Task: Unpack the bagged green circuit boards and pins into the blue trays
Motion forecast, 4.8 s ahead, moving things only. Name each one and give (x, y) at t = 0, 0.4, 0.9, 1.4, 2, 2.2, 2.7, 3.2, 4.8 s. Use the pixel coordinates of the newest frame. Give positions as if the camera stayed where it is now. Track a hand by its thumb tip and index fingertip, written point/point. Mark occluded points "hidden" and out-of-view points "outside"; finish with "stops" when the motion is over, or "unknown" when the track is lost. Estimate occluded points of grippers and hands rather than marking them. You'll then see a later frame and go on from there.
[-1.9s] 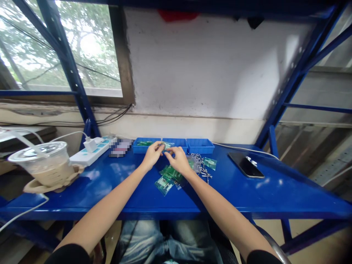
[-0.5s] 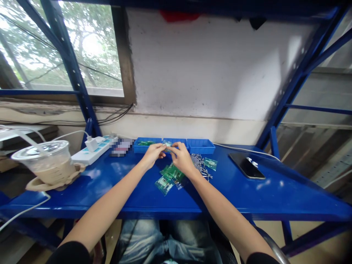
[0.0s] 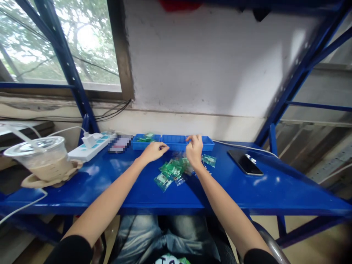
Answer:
bagged green circuit board: (174, 164) (172, 165) (170, 154) (174, 144) (172, 145) (167, 142) (155, 142) (143, 141) hidden
bagged green circuit board: hidden hidden hidden (178, 161) (178, 161) (178, 161) (170, 148) (172, 149) (144, 140)
left hand: (167, 151)/(167, 150) (172, 163)/(172, 162) (167, 147)/(166, 149) (168, 143)/(170, 149) (169, 150)/(172, 148) (165, 143)/(170, 147) (156, 136)/(153, 142) (169, 146)/(170, 143) outside
right hand: (191, 146)/(185, 142) (181, 150)/(176, 149) (172, 148)/(172, 151) (177, 144)/(177, 141) (174, 143)/(173, 148) (174, 146)/(170, 144) (177, 145)/(172, 143) (178, 146)/(169, 144) (169, 155)/(168, 150)

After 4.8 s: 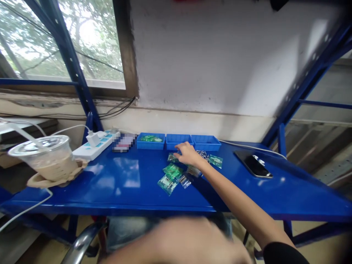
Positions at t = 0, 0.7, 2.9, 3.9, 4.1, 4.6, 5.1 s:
bagged green circuit board: (173, 158) (169, 150) (177, 143) (173, 142) (170, 145) (173, 141) (167, 147)
left hand: outside (171, 148)/(168, 142) unknown
right hand: (175, 154)/(174, 149) (173, 154)/(172, 153) (181, 143)/(180, 143) (179, 147)/(176, 147) (176, 150)/(172, 150) (175, 145)/(173, 147) (174, 149)/(168, 147)

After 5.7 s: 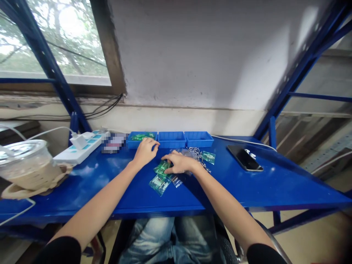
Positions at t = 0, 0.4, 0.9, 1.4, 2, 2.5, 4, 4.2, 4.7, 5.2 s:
bagged green circuit board: (164, 168) (168, 148) (168, 147) (163, 142) (163, 145) (148, 137) hidden hidden hidden hidden
bagged green circuit board: hidden (163, 166) (163, 166) (163, 166) (163, 166) (163, 166) (163, 145) (162, 145) (162, 145) (143, 137)
left hand: (159, 146)/(161, 147) (163, 144)/(166, 154) (161, 148)/(169, 146) (162, 143)/(162, 142) (159, 140)/(161, 143) (144, 137)/(138, 141) (160, 142)/(164, 148) (161, 147)/(163, 146) (160, 142)/(163, 147) (134, 138)/(135, 138)
right hand: (166, 175)/(162, 162) (172, 150)/(171, 150) (172, 140)/(169, 147) (168, 150)/(163, 144) (166, 150)/(159, 147) (166, 151)/(164, 149) (167, 148)/(163, 146) (168, 144)/(165, 146) (169, 149)/(161, 146) (165, 155)/(163, 151)

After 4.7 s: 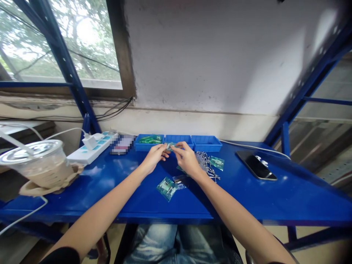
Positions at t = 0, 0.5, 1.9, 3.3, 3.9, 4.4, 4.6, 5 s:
bagged green circuit board: (169, 147) (150, 139) hidden hidden hidden hidden hidden hidden
bagged green circuit board: (167, 188) (167, 188) (175, 150) hidden hidden hidden hidden hidden
bagged green circuit board: (187, 168) (187, 168) (187, 168) (176, 144) (172, 156) (148, 129) (140, 130) (153, 137)
left hand: (168, 144)/(170, 149) (142, 140)/(142, 140) (175, 159)/(178, 159) unknown
right hand: (176, 151)/(169, 148) (173, 157)/(170, 154) (177, 147)/(179, 148) (180, 146)/(178, 146) (173, 148)/(171, 154) (169, 160)/(165, 155) (175, 174)/(170, 163) (177, 185)/(172, 180)

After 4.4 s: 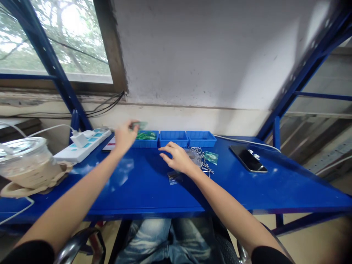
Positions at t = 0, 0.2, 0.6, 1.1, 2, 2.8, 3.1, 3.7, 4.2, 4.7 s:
bagged green circuit board: (140, 125) (133, 127) (147, 134) hidden hidden hidden hidden hidden hidden hidden
small clear bag of pins: (175, 177) (175, 177) (173, 178) (165, 139) (190, 117) hidden hidden hidden hidden hidden
bagged green circuit board: (176, 166) (176, 166) (176, 166) (176, 166) (169, 160) (169, 141) (166, 140) (168, 141) (167, 143) (153, 131)
left hand: (141, 128)/(141, 126) (133, 127)/(132, 124) (143, 134)/(138, 137) (163, 136)/(166, 146) (170, 155)/(166, 150) (166, 150)/(170, 148) (161, 140)/(165, 145) (165, 149)/(170, 147) (164, 138)/(165, 139) (153, 128)/(157, 128)
right hand: (162, 156)/(158, 151) (169, 169)/(164, 159) (171, 180)/(166, 176) (167, 143)/(170, 143) (189, 126)/(186, 122) (173, 141)/(173, 138) (174, 145)/(168, 147) (175, 135)/(169, 149) (173, 145)/(165, 138) (176, 141)/(175, 136)

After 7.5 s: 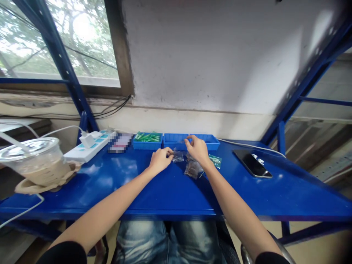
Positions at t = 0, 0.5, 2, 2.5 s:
small clear bag of pins: (177, 156) (173, 153) (170, 149) (180, 137)
left hand: (172, 156)/(173, 153) (170, 149)/(171, 149) (170, 143)/(171, 144) (174, 152)/(174, 149)
right hand: (185, 140)/(186, 140) (175, 148)/(175, 153) (176, 150)/(169, 151) (186, 136)/(182, 138)

